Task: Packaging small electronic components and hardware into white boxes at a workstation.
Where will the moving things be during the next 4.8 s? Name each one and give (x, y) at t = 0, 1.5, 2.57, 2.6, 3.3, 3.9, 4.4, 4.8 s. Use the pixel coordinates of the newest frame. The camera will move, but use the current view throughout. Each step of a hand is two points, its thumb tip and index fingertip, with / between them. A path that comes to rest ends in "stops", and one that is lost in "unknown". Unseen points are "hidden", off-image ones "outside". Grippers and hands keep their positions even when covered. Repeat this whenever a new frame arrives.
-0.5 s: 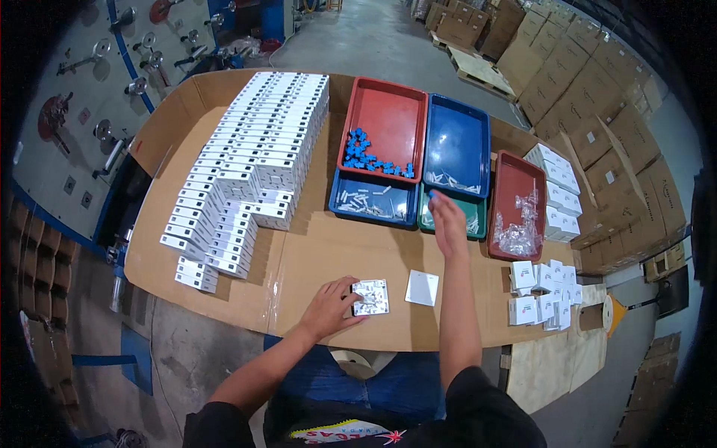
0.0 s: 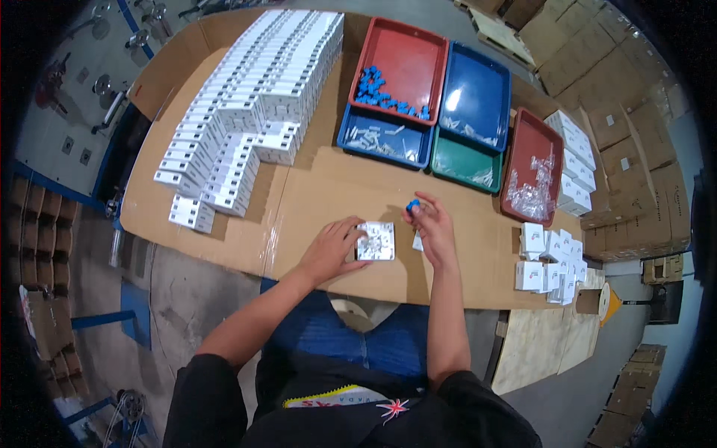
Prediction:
small blue component: (413, 205) (366, 224) (365, 223) (365, 223) (362, 222) (351, 209) (358, 221) (358, 223)
open white box with parts: (375, 241) (375, 239) (374, 238) (373, 239) (374, 236) (367, 219) (371, 232) (372, 236)
white square box lid: (418, 241) (418, 241) (418, 241) (418, 241) (432, 235) (447, 238) (438, 251) (424, 246)
left hand: (368, 261)/(364, 233) (369, 258)/(358, 215) (368, 258)/(363, 222) (368, 258)/(363, 223) (368, 256)/(356, 211) (367, 244)/(352, 201) (374, 240)/(368, 215) (378, 241)/(372, 222)
right hand: (416, 207)/(415, 193) (371, 233)/(369, 216) (370, 233)/(368, 216) (370, 232)/(368, 216) (443, 231)/(452, 236) (449, 225)/(442, 213) (443, 232)/(429, 212) (426, 230)/(419, 211)

